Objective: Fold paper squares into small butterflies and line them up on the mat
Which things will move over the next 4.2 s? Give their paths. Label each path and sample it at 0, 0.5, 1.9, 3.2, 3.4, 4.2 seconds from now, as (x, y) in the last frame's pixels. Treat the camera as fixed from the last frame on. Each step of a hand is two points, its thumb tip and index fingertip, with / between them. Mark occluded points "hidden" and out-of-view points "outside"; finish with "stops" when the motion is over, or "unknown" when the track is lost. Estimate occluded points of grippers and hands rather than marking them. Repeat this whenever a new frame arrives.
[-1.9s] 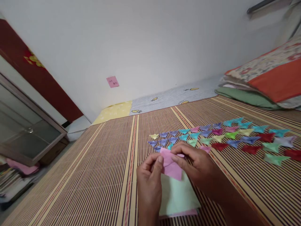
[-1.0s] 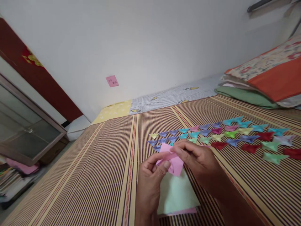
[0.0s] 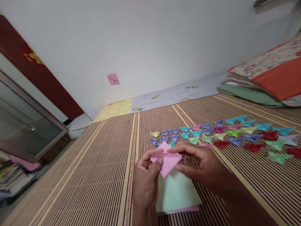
pink paper square: (166, 161) (166, 162) (170, 153) (169, 158) (168, 158) (164, 157)
left hand: (164, 157)/(161, 152) (167, 157)/(166, 157) (158, 153)/(159, 142) (158, 153)/(159, 143) (161, 154)/(164, 150) (168, 155)/(165, 156)
right hand: (175, 165)/(168, 155) (172, 153)/(173, 161) (179, 144)/(179, 150) (177, 151)/(175, 153) (177, 151)/(174, 154) (171, 152)/(171, 156)

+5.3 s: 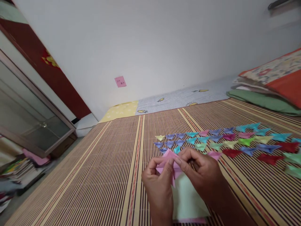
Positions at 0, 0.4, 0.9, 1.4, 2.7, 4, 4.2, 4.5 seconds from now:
pink paper square: (171, 166) (173, 167) (173, 167) (174, 167) (183, 173) (184, 174) (184, 172) (186, 173)
left hand: (174, 159)/(169, 165) (172, 157)/(164, 163) (172, 157)/(162, 160) (172, 156)/(163, 160) (187, 169)/(181, 171) (188, 166)/(183, 177) (192, 171)/(186, 179) (193, 170)/(187, 178)
right hand: (176, 157)/(183, 168) (176, 157)/(184, 169) (177, 157)/(186, 169) (177, 156)/(183, 164) (181, 156)/(184, 165) (179, 159)/(181, 167) (181, 156)/(185, 166) (182, 161)/(189, 171)

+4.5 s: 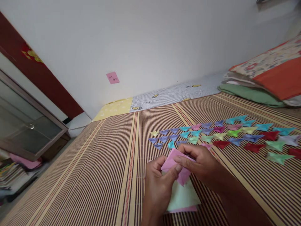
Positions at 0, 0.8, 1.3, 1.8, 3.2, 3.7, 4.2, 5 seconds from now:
pink paper square: (178, 166) (174, 171) (166, 145) (170, 155) (163, 152) (165, 149) (164, 151) (164, 152)
left hand: (184, 163)/(179, 171) (169, 158)/(167, 163) (162, 152)/(159, 157) (169, 155)/(166, 157) (166, 161)/(162, 155) (163, 153)/(163, 156) (166, 152)/(160, 159) (164, 151)/(153, 148)
right hand: (174, 155)/(180, 164) (169, 164)/(177, 170) (175, 151)/(173, 140) (173, 155)/(175, 162) (173, 156)/(171, 161) (171, 151)/(175, 160) stops

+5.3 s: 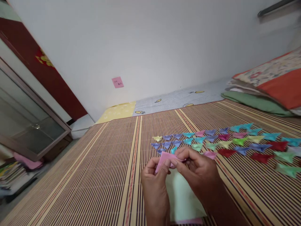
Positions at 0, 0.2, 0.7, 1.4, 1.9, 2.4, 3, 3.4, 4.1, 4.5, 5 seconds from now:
pink paper square: (166, 160) (165, 159) (166, 160) (173, 167) (179, 166) (185, 165) (185, 169) (179, 166) (180, 162) (182, 170) (173, 164)
left hand: (170, 159)/(168, 165) (167, 157)/(166, 164) (169, 158)/(167, 165) (183, 164)/(179, 172) (191, 166)/(188, 170) (189, 168)/(190, 180) (195, 173)/(191, 178) (188, 169)/(190, 176) (182, 161)/(190, 175) (177, 161)/(178, 174) (171, 157)/(171, 157)
right hand: (173, 158)/(179, 166) (174, 156)/(177, 162) (179, 152)/(180, 154) (176, 156)/(179, 167) (181, 151)/(185, 165) (186, 150)/(190, 162) (184, 154)/(189, 165) (181, 166)/(187, 173) (188, 160)/(193, 170) (186, 163)/(196, 170) (176, 165)/(176, 164)

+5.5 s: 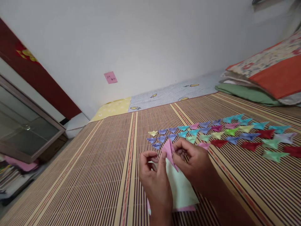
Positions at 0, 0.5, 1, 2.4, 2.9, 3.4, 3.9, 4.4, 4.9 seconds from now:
pink paper square: (168, 153) (163, 151) (165, 153) (164, 154) (167, 155) (162, 154) (168, 156) (169, 158) (172, 159)
left hand: (163, 151)/(160, 154) (167, 152)/(166, 146) (166, 154)/(170, 150) (162, 157)/(162, 148) (165, 160)/(166, 150) (159, 157)/(154, 144) (160, 160)/(162, 145) (162, 163)/(165, 144) (166, 151)/(177, 158)
right hand: (172, 152)/(175, 158) (169, 151)/(168, 155) (169, 155)/(169, 159) (170, 151)/(166, 146) (172, 152)/(162, 149) (171, 151)/(169, 154) (175, 152)/(169, 153) (171, 150)/(169, 149) (170, 150)/(170, 150)

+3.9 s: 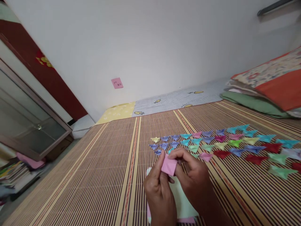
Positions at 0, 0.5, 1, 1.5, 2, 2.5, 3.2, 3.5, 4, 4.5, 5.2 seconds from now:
pink paper square: (169, 165) (170, 167) (173, 168) (177, 172) (182, 177) (171, 168) (180, 178) (183, 179) (160, 162) stops
left hand: (161, 168)/(164, 154) (163, 171)/(167, 153) (167, 160)/(178, 167) (182, 171)/(182, 178) (180, 169)/(186, 184) (171, 163)/(173, 175) (179, 168)/(176, 184) (185, 176)/(182, 185) (158, 159)/(159, 173) (156, 160)/(158, 165) (154, 159)/(156, 167)
right hand: (176, 162)/(170, 162) (172, 159)/(170, 158) (171, 159)/(171, 159) (174, 159)/(177, 167) (173, 162)/(176, 169) (177, 159)/(181, 169) (173, 165)/(176, 174) (175, 163)/(180, 171) (168, 160)/(174, 167) (165, 162)/(169, 169) (164, 163)/(167, 172)

